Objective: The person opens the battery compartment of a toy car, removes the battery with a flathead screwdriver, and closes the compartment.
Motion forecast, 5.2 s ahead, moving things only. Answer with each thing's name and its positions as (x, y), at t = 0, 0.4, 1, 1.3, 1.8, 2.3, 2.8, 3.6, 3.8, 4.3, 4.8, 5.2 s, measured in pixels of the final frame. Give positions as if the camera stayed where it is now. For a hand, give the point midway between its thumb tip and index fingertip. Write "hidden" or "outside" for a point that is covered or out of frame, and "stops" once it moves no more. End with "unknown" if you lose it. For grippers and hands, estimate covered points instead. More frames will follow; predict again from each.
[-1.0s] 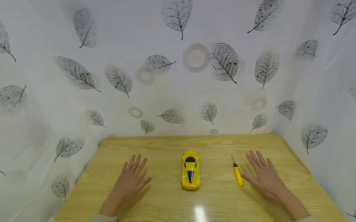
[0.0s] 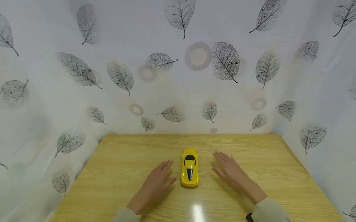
left hand: (174, 169) (180, 170) (183, 173) (182, 172) (181, 172) (179, 172) (175, 172) (172, 171) (172, 171) (172, 170) (172, 171) (174, 174)
right hand: (213, 161) (208, 157) (201, 157) (199, 158) (199, 159) (199, 159) (200, 162) (202, 166) (203, 167) (204, 170) stops

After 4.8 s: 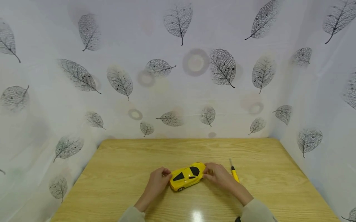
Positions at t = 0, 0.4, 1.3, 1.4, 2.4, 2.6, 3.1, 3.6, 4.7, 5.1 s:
right hand: (203, 176) (204, 174) (204, 175) (204, 176) (206, 183) (206, 184) (207, 186) (207, 186) (206, 184) (207, 182)

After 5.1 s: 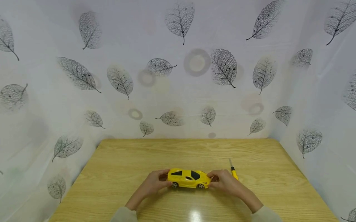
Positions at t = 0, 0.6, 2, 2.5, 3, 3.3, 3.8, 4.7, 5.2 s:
yellow toy car: (189, 178) (189, 176) (188, 170) stops
left hand: (171, 177) (171, 175) (172, 167) stops
right hand: (207, 183) (207, 180) (207, 172) (207, 169) (207, 170) (206, 170) (207, 170) (206, 167) (206, 165)

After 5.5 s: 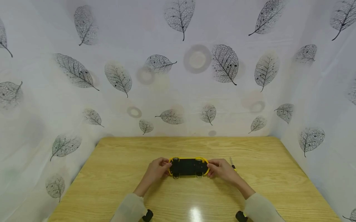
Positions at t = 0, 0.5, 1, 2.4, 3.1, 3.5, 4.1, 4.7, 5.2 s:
right hand: (207, 164) (206, 164) (206, 164) (205, 162) (205, 165) (204, 170) (203, 175) (199, 178) (197, 181)

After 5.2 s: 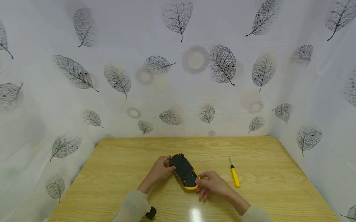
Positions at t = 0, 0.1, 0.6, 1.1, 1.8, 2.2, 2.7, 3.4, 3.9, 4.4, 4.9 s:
left hand: (173, 162) (173, 162) (173, 161) (174, 161) (175, 165) (176, 167) stops
right hand: (196, 181) (195, 181) (193, 184) (192, 187) (190, 189) (189, 190) (188, 190) (191, 175) (185, 172) (183, 174) (180, 175)

